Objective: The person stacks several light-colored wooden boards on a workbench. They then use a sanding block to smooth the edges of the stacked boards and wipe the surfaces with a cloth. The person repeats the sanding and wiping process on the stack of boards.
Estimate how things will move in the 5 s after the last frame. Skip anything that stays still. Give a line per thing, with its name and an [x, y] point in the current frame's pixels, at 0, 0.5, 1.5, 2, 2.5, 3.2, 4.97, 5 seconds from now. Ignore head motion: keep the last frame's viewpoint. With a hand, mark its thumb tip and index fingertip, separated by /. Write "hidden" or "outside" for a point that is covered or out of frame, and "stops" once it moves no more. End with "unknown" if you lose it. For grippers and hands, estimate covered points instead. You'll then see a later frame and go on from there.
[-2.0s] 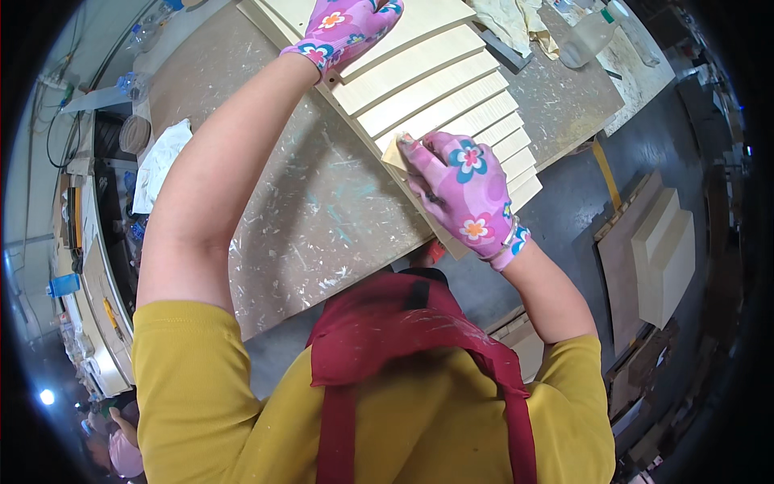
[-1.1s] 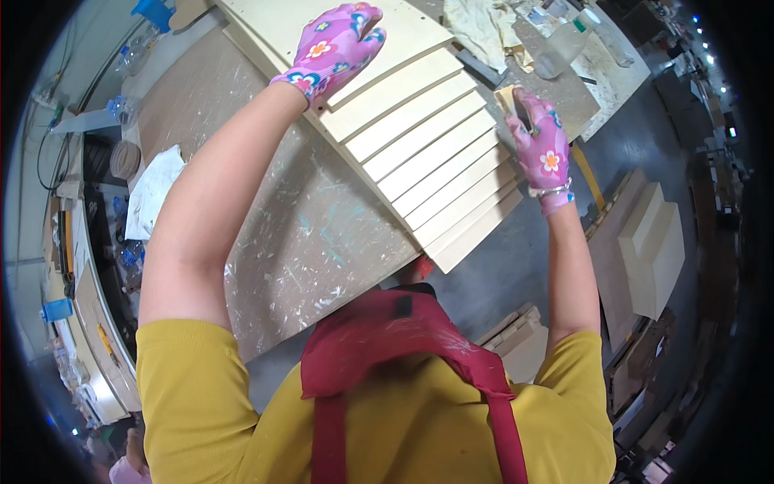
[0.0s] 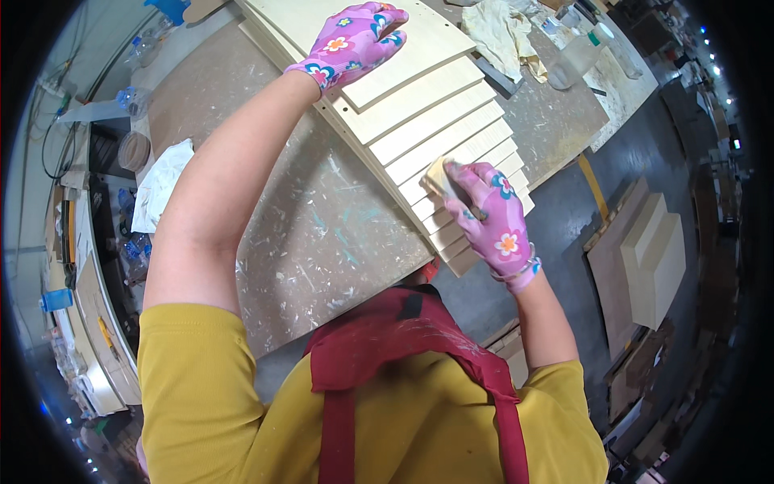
yellow-gray sanding block: [440, 178] [475, 155] [481, 168] [462, 154] [439, 163] [445, 129] [373, 100] [384, 92]
right hand: [451, 202]/[449, 164] [471, 178]/[483, 143] [476, 186]/[491, 148] [466, 178]/[470, 135] [443, 186]/[452, 144] [453, 152]/[453, 112] [400, 115]/[392, 82] [404, 113]/[394, 81]

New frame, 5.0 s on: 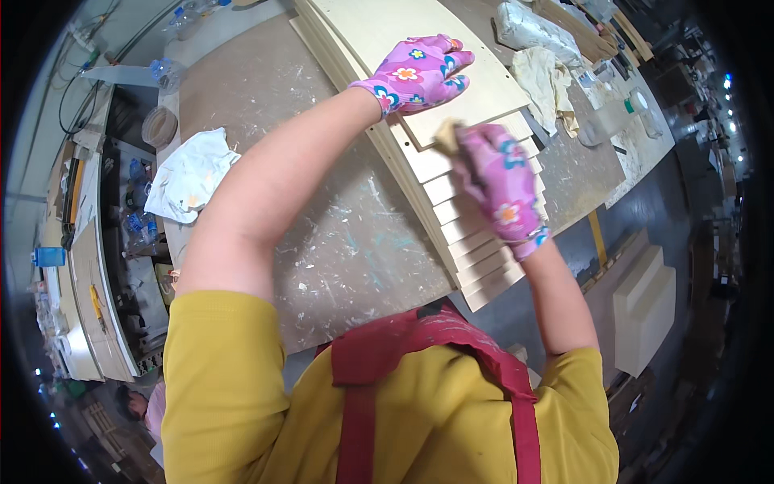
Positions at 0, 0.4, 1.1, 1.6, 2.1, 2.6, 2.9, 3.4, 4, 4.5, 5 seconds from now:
yellow-gray sanding block: [449, 137] [505, 115] [550, 116] [236, 195] [217, 192] stops
cream wiping cloth: [543, 85] [543, 85] [543, 85] [543, 85] [543, 85] [543, 85] [540, 84] [639, 151] [605, 137] [474, 149] [597, 144]
left hand: [464, 80]/[467, 55] [464, 81]/[468, 57] [456, 65]/[460, 47] [261, 317]/[264, 304] [234, 290]/[236, 269] [467, 70]/[463, 34] [456, 67]/[448, 37] [455, 64]/[444, 34] [453, 65]/[447, 33] [445, 65]/[442, 34] [442, 61]/[440, 31]
right hand: [459, 159]/[457, 127] [515, 135]/[510, 105] [549, 123]/[556, 100] [241, 202]/[251, 181] [284, 241]/[273, 212] [553, 81]/[555, 72] [546, 67]/[550, 62] [677, 132]/[667, 110] [552, 106]/[546, 103] [477, 134]/[473, 121] [538, 114]/[536, 117]

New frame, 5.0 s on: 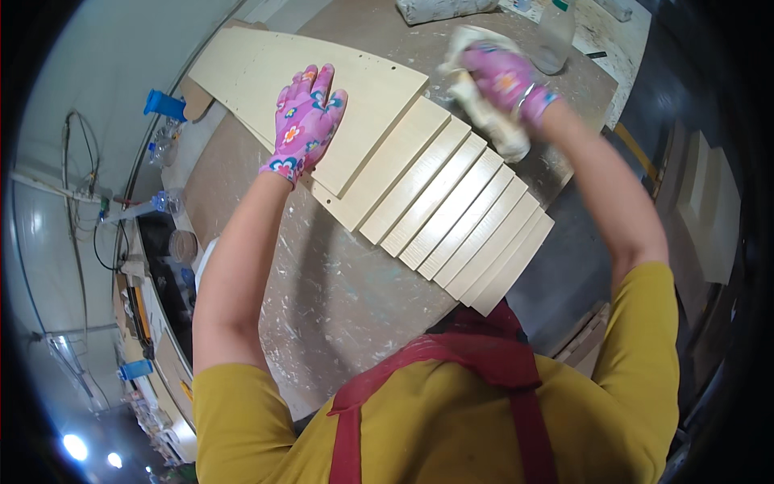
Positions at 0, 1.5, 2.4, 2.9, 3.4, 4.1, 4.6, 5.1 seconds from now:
cream wiping cloth: [479, 91] [500, 109] [398, 186] [425, 168] [500, 160] [472, 161] [523, 191] [495, 180]
left hand: [339, 95]/[324, 68] [385, 81]/[386, 68] [338, 104]/[334, 72] [336, 97]/[334, 67] [343, 93]/[342, 61] [343, 100]/[338, 70] [338, 89]/[334, 61] [343, 91]/[342, 61]
right hand: [461, 78]/[466, 81] [500, 82]/[498, 55] [363, 229]/[361, 225] [385, 186]/[389, 185] [478, 126]/[470, 108] [446, 207]/[434, 193] [513, 130]/[517, 118] [461, 212]/[441, 184]

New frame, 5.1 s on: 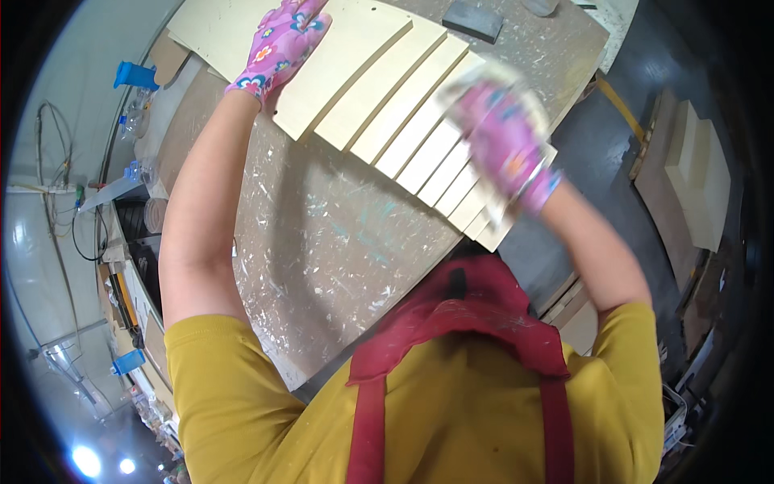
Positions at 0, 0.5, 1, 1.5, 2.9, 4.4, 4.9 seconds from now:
cream wiping cloth: [493, 109] [504, 129] [465, 162] [438, 222] [546, 126] [539, 145] [547, 160]
left hand: [328, 18]/outside [323, 21]/outside [324, 20]/outside [326, 20]/outside [326, 18]/outside [306, 27]/[301, 18] [315, 17]/outside
right hand: [461, 137]/[438, 107] [477, 146]/[465, 127] [439, 208]/[427, 189] [449, 241]/[450, 234] [541, 84]/[543, 73] [527, 134]/[533, 117] [542, 127]/[546, 117]

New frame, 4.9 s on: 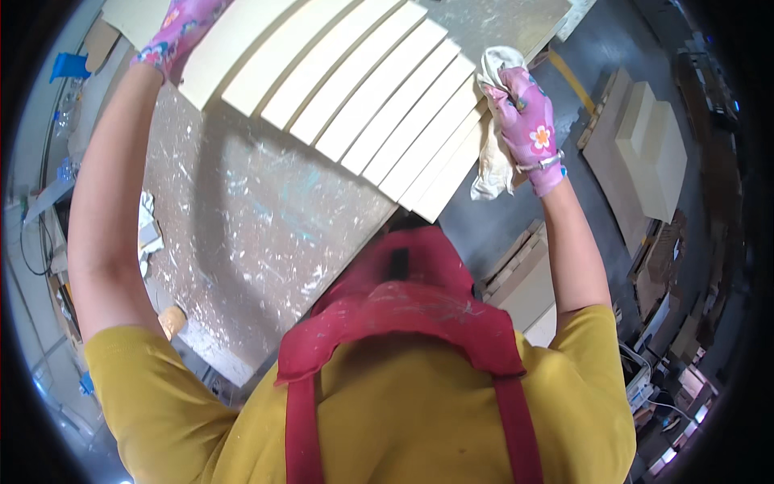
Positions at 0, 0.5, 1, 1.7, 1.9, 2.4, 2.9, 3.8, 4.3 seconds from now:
cream wiping cloth: [493, 121] [471, 111] [475, 179] [406, 228] [466, 164] [422, 226] [457, 167] [430, 245] [421, 223]
right hand: [489, 86]/[494, 76] [452, 115]/[449, 96] [486, 129]/[489, 114] [403, 228]/[409, 205] [463, 135]/[474, 124] [436, 183]/[429, 152] [453, 150]/[459, 130] [450, 236]/[448, 221] [437, 214]/[429, 193]

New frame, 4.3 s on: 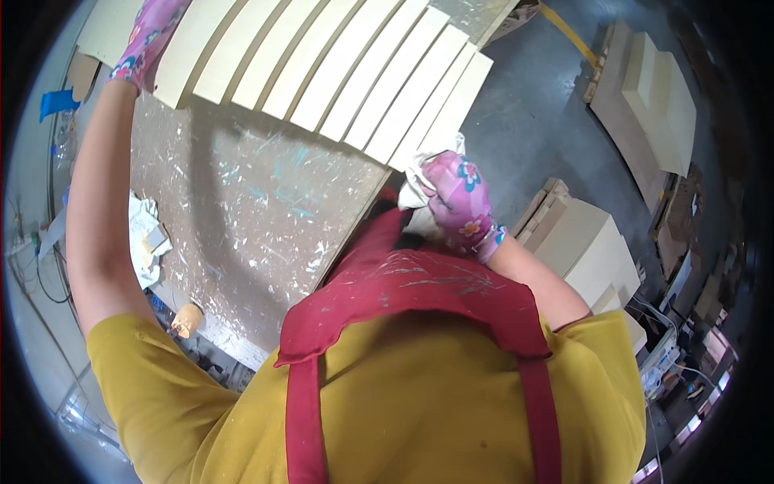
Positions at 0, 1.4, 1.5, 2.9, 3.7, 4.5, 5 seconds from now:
cream wiping cloth: [423, 188] [471, 117] [480, 102] outside outside outside outside
stack of light wooden boards: [290, 54] [290, 54] [290, 54] [290, 54] [191, 14] [228, 36] [242, 34]
left hand: outside outside outside outside [158, 64]/[158, 96] [282, 118]/[218, 133] [256, 105]/[209, 120]
right hand: [438, 176]/[426, 155] [451, 86]/[450, 74] [467, 59]/[471, 48] outside outside outside outside

